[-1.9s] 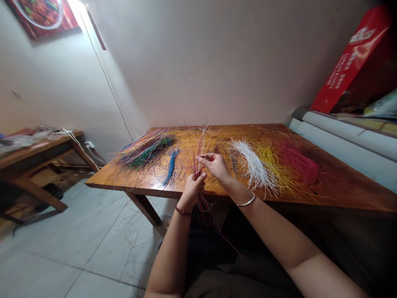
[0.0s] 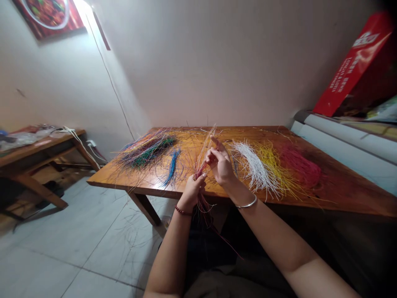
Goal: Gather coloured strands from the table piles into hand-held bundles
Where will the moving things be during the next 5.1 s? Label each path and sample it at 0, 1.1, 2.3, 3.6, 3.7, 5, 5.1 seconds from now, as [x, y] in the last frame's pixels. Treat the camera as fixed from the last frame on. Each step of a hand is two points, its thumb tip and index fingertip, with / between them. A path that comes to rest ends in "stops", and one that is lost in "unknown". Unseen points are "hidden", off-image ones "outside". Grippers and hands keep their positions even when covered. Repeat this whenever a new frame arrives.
left hand: [207, 175]/[201, 179] [207, 175]/[201, 179] [204, 176]/[201, 180] [207, 177]/[203, 181] [208, 177]/[203, 182] [213, 179]/[212, 184] [213, 179]/[211, 185]
right hand: [212, 150]/[210, 140] [207, 158]/[206, 151] [197, 163]/[201, 151] [195, 167]/[197, 165] [196, 167]/[197, 164] [204, 167]/[205, 165] [205, 167]/[206, 165]

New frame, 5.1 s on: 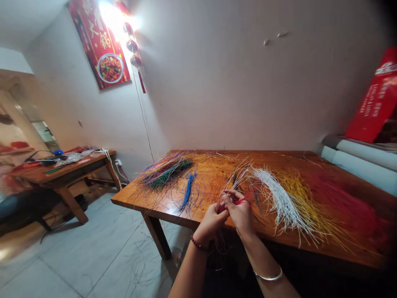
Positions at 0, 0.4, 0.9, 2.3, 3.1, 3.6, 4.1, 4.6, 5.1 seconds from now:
right hand: [223, 193]/[224, 191] [229, 193]/[230, 194] [224, 195]/[223, 192] [224, 198]/[226, 192] [226, 198]/[230, 186] [228, 196]/[227, 190] [235, 196]/[232, 199] [231, 196]/[231, 195] [229, 196]/[226, 191]

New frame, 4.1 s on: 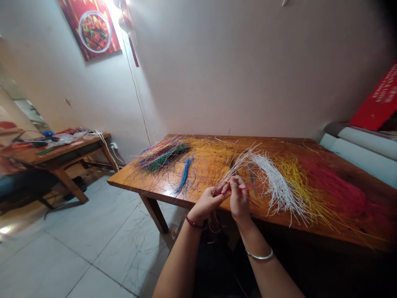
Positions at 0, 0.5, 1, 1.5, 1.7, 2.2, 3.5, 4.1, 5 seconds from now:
left hand: [231, 194]/[225, 199] [231, 194]/[224, 199] [231, 194]/[225, 199] [229, 194]/[223, 199] [230, 195]/[222, 199] [229, 193]/[229, 197] [231, 194]/[234, 196] [232, 195]/[231, 198] [230, 195]/[224, 199]
right hand: [232, 180]/[229, 183] [228, 180]/[228, 179] [226, 180]/[223, 175] [225, 185]/[227, 185] [230, 184]/[227, 184] [221, 184]/[221, 182] [223, 181]/[221, 179] [223, 181]/[222, 180] [225, 180]/[225, 185]

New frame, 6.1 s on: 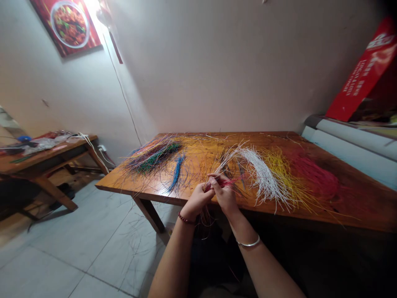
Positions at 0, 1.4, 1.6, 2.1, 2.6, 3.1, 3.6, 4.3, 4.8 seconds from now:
right hand: [211, 178]/[208, 176] [209, 180]/[207, 177] [210, 179]/[207, 177] [209, 180]/[207, 178] [210, 179]/[207, 178] [210, 179]/[209, 178] [211, 178]/[210, 177] [218, 173]/[217, 171] [217, 172]/[218, 174]

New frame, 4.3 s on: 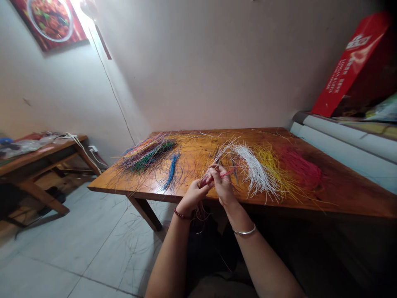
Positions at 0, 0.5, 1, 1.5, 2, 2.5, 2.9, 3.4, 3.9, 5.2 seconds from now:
right hand: [212, 169]/[211, 168] [211, 168]/[211, 170] [212, 170]/[212, 175] [213, 170]/[214, 174] [210, 174]/[216, 177] [209, 175]/[211, 176] [209, 178]/[208, 177] [211, 181]/[212, 181] [212, 178]/[212, 179] [222, 170]/[218, 172]

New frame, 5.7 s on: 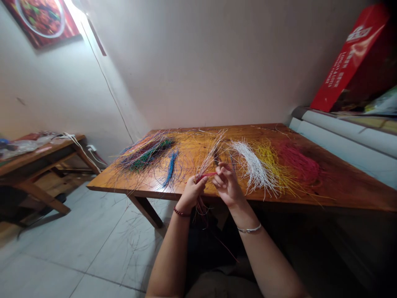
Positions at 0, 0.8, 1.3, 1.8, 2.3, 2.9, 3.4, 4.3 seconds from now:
right hand: [221, 169]/[219, 166] [216, 167]/[217, 164] [223, 164]/[218, 167] [208, 172]/[212, 170] [217, 164]/[212, 165] [218, 166]/[216, 168] [211, 168]/[206, 165] [207, 170]/[207, 167]

